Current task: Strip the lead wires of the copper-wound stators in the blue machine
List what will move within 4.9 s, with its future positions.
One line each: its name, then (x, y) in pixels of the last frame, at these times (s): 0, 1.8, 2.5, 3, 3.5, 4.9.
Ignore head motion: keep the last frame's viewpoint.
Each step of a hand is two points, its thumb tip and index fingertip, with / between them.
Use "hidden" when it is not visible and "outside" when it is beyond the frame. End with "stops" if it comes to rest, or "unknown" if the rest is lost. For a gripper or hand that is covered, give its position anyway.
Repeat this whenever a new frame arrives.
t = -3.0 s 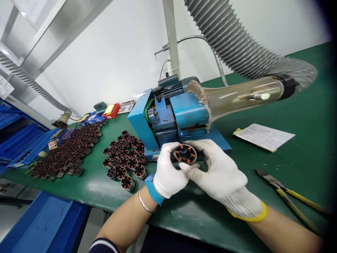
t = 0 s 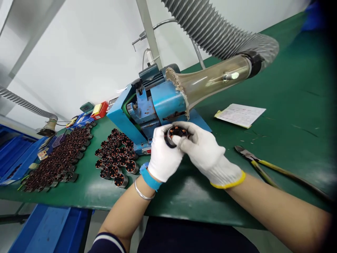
copper-wound stator: (177, 134) (158, 145) (161, 146) (169, 152) (168, 150) (173, 128)
left hand: (183, 140)/(170, 128) (169, 154)/(158, 139) (170, 147)/(156, 140) (179, 152)/(164, 143) (179, 152)/(163, 144) (185, 133)/(173, 121)
right hand: (171, 138)/(170, 125) (173, 153)/(166, 127) (165, 144)/(163, 143) (183, 127)/(185, 130) (179, 134)/(179, 135) (178, 122)/(172, 121)

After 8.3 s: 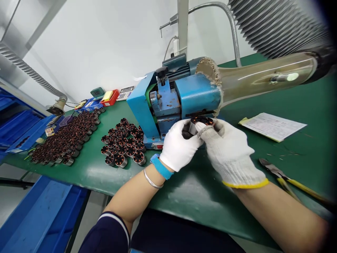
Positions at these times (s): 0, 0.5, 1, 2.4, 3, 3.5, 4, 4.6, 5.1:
copper-wound stator: (200, 124) (188, 143) (177, 140) (184, 149) (196, 127) (190, 146) (185, 142) (195, 129) (191, 143)
left hand: (205, 135)/(196, 123) (197, 156)/(186, 131) (187, 154)/(176, 132) (194, 156)/(181, 141) (204, 134)/(192, 120) (199, 149)/(188, 135) (200, 150)/(182, 131) (196, 135)/(196, 122) (195, 149)/(189, 133)
right hand: (195, 124)/(196, 123) (182, 148)/(185, 132) (204, 134)/(205, 121) unknown

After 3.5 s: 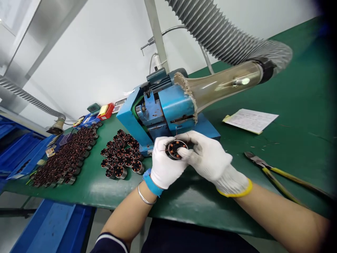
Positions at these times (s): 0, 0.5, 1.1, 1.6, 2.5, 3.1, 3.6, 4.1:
copper-wound stator: (176, 150) (174, 146) (179, 133) (177, 147) (164, 151) (162, 150) (175, 148) (176, 132)
left hand: (187, 152)/(175, 140) (189, 152)/(171, 136) (183, 138)/(181, 127) (184, 151)/(176, 138) (177, 158)/(165, 140) (171, 155)/(161, 139) (183, 152)/(170, 142) (181, 133)/(171, 127)

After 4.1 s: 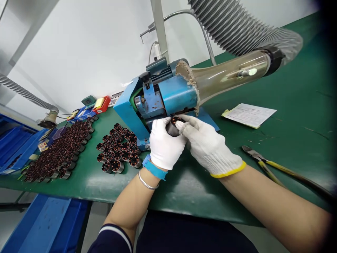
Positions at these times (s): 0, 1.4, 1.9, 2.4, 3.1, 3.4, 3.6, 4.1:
copper-wound stator: (107, 168) (107, 168) (108, 178) (120, 182) (178, 123) (178, 124) (177, 126) (164, 142)
left hand: (181, 126)/(171, 120) (88, 175)/(75, 174) (121, 180)/(111, 171) (139, 182)/(126, 167) (193, 131)/(182, 124) (194, 128)/(182, 125) (193, 136)/(180, 127) (180, 155)/(171, 132)

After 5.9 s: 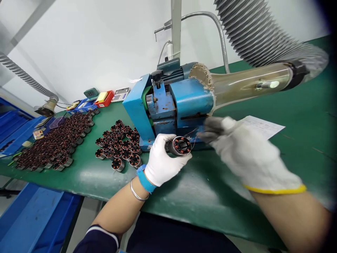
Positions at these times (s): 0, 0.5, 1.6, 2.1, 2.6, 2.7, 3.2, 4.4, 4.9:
copper-wound stator: (181, 146) (185, 146) (186, 134) (185, 150) (176, 146) (181, 146) (186, 135) (139, 192) (101, 158)
left hand: (190, 154)/(177, 140) (197, 152)/(177, 139) (197, 139)/(191, 125) (197, 156)/(187, 141) (189, 148)/(173, 136) (193, 151)/(178, 136) (197, 140)/(181, 127) (150, 199)/(138, 179) (108, 162)/(97, 154)
right hand: (210, 124)/(206, 126) (198, 131)/(194, 126) (192, 131)/(187, 122) (191, 144)/(185, 140) unknown

